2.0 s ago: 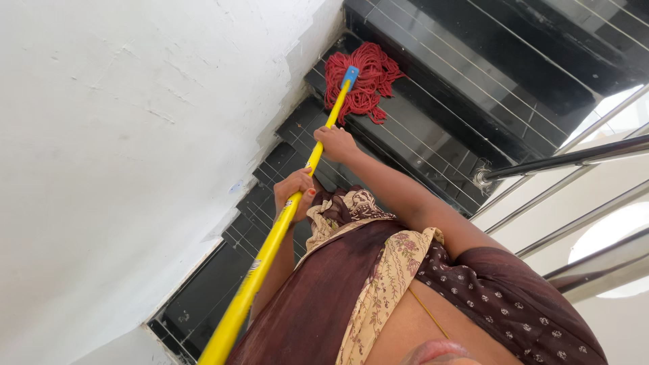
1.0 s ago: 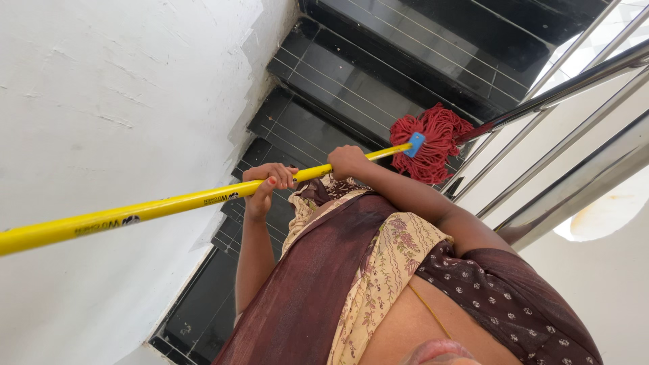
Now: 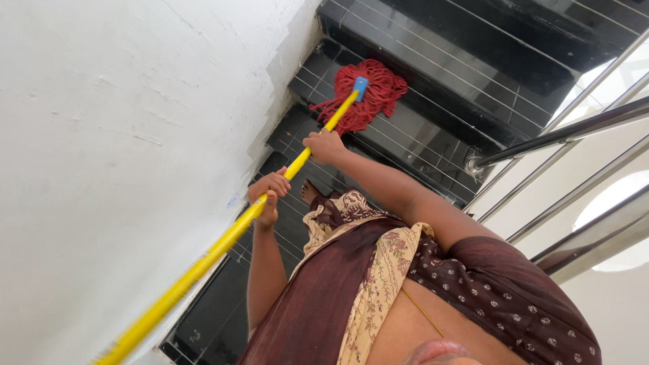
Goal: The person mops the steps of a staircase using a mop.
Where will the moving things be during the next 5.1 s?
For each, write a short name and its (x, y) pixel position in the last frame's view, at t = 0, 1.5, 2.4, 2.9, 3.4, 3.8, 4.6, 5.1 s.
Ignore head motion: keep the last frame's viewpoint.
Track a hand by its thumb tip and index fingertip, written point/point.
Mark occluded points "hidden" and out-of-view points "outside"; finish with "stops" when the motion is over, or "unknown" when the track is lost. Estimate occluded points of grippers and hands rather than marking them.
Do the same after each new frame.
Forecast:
red string mop with yellow handle: (297, 164) (312, 168) (330, 166) (327, 138) (373, 122) (384, 127) (358, 133) (363, 129)
left hand: (271, 194)/(282, 194) (300, 200)/(305, 201) (285, 184)/(303, 189) (308, 223)/(314, 204) (332, 130)/(344, 140) (365, 152)/(360, 156) (350, 168)/(346, 172) (241, 161)/(272, 145)
right hand: (313, 156)/(311, 148) (321, 160)/(320, 151) (343, 165)/(343, 158) (330, 126)/(326, 112) (390, 116)/(395, 109) (397, 118)/(400, 109) (364, 112)/(368, 111) (413, 127)/(415, 122)

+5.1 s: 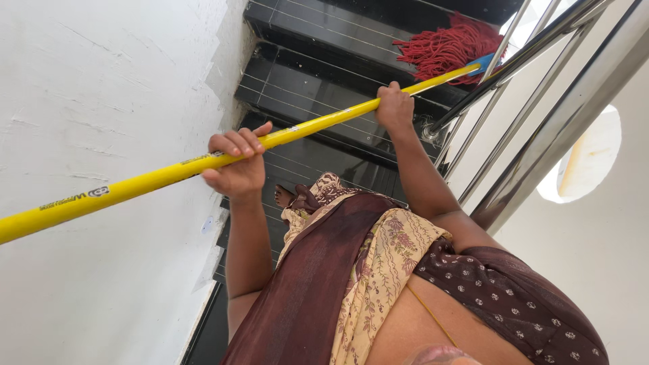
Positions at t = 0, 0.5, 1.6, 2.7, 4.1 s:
red string mop with yellow handle: (330, 120) (294, 127) (292, 162) (270, 146) (254, 152)
left hand: (208, 182)/(237, 157) (267, 233)/(268, 214) (208, 185)/(230, 194) (219, 239)/(247, 222) (232, 240)/(248, 223)
right hand: (380, 106)/(381, 101) (315, 94)/(311, 80) (313, 145)/(329, 145) (273, 120)/(282, 117) (260, 129)/(259, 120)

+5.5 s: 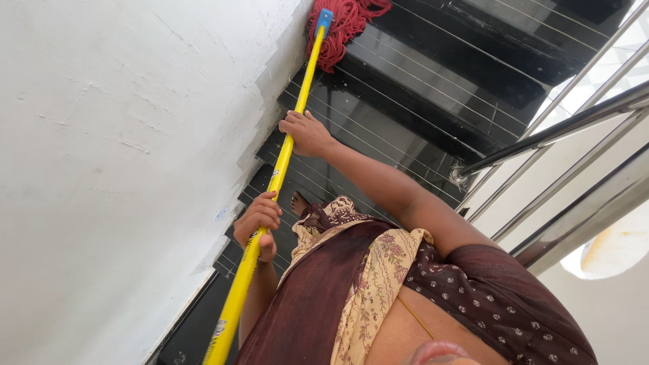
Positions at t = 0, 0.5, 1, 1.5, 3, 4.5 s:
red string mop with yellow handle: (282, 164) (299, 174) (325, 166) (289, 167) (291, 168) (296, 181)
left hand: (266, 245)/(274, 228) (200, 283)/(240, 255) (183, 255)/(230, 243) (239, 326)/(257, 285) (307, 223)/(292, 233) (292, 262)/(277, 260)
right hand: (288, 146)/(284, 132) (317, 162)/(316, 149) (358, 152)/(361, 137) (302, 149)/(298, 141) (299, 154)/(292, 142) (309, 162)/(291, 147)

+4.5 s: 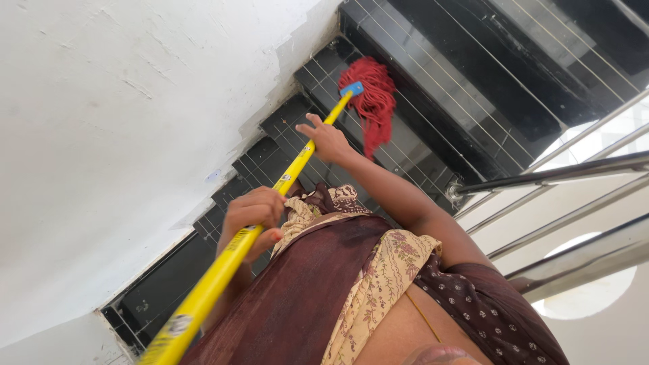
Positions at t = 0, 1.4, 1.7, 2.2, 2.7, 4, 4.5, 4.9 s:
red string mop with yellow handle: (298, 164) (283, 160) (292, 145) (306, 175) (294, 150) (306, 167) (293, 142) (304, 150)
left hand: (280, 239)/(264, 234) (189, 253)/(205, 243) (269, 200)/(263, 199) (212, 195)/(228, 202) (228, 244)/(234, 231) (255, 213)/(247, 217) (283, 188)/(271, 197) (260, 187)/(255, 197)
right hand: (313, 151)/(300, 132) (303, 150)/(301, 143) (303, 125)/(309, 118) (343, 174)/(344, 169) (306, 126)/(315, 122) (333, 159)/(328, 155) (300, 132)/(300, 125) (318, 140)/(328, 136)

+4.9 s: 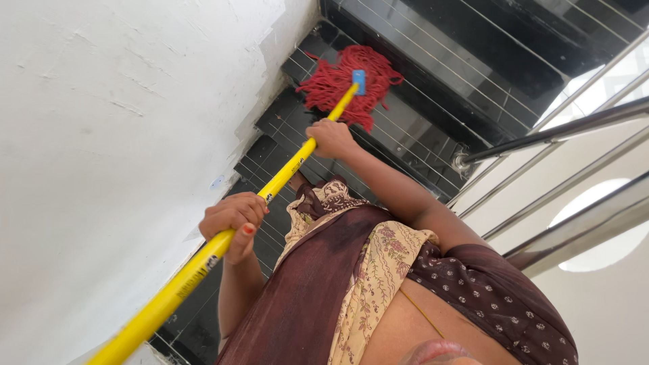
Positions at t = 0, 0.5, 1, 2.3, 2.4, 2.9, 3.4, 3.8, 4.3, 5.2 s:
red string mop with yellow handle: (292, 165) (309, 176) (289, 150) (300, 198) (295, 184) (289, 152) (288, 209) (285, 205) (267, 153) (283, 191)
left hand: (250, 227)/(248, 235) (218, 188)/(226, 202) (290, 216)/(276, 217) (242, 293)/(245, 278) (270, 276)/(260, 268) (295, 218)/(285, 213) (190, 264)/(215, 258) (195, 272)/(207, 258) (225, 203)/(234, 197) (187, 233)/(207, 237)
right hand: (306, 145)/(315, 139) (355, 178)/(352, 171) (302, 128)/(299, 120) (326, 177)/(323, 169) (312, 158)/(309, 148) (302, 138)/(293, 120) (318, 198)/(319, 183) (313, 197)/(316, 184) (284, 129)/(280, 121) (317, 176)/(317, 169)

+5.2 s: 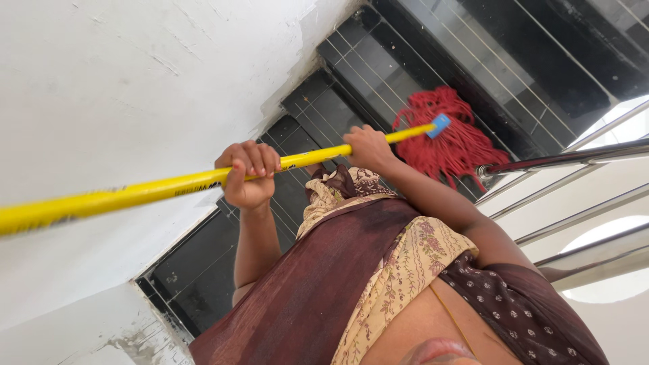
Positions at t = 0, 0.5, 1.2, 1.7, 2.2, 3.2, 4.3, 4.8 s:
red string mop with yellow handle: (319, 155) (320, 131) (323, 173) (319, 132) (320, 130) (320, 130) (320, 161) (317, 127)
left hand: (233, 161)/(246, 173) (319, 178)/(307, 178) (243, 178)/(250, 187) (294, 175)/(285, 178) (268, 157)/(276, 160) (300, 165)/(292, 171) (249, 147)/(251, 161) (321, 182)/(304, 169)
right hand: (350, 154)/(352, 147) (331, 114)/(329, 104) (347, 181)/(353, 172) (337, 120)/(337, 114) (343, 122)/(345, 112) (338, 116)/(337, 110) (350, 170)/(350, 160) (329, 110)/(327, 100)

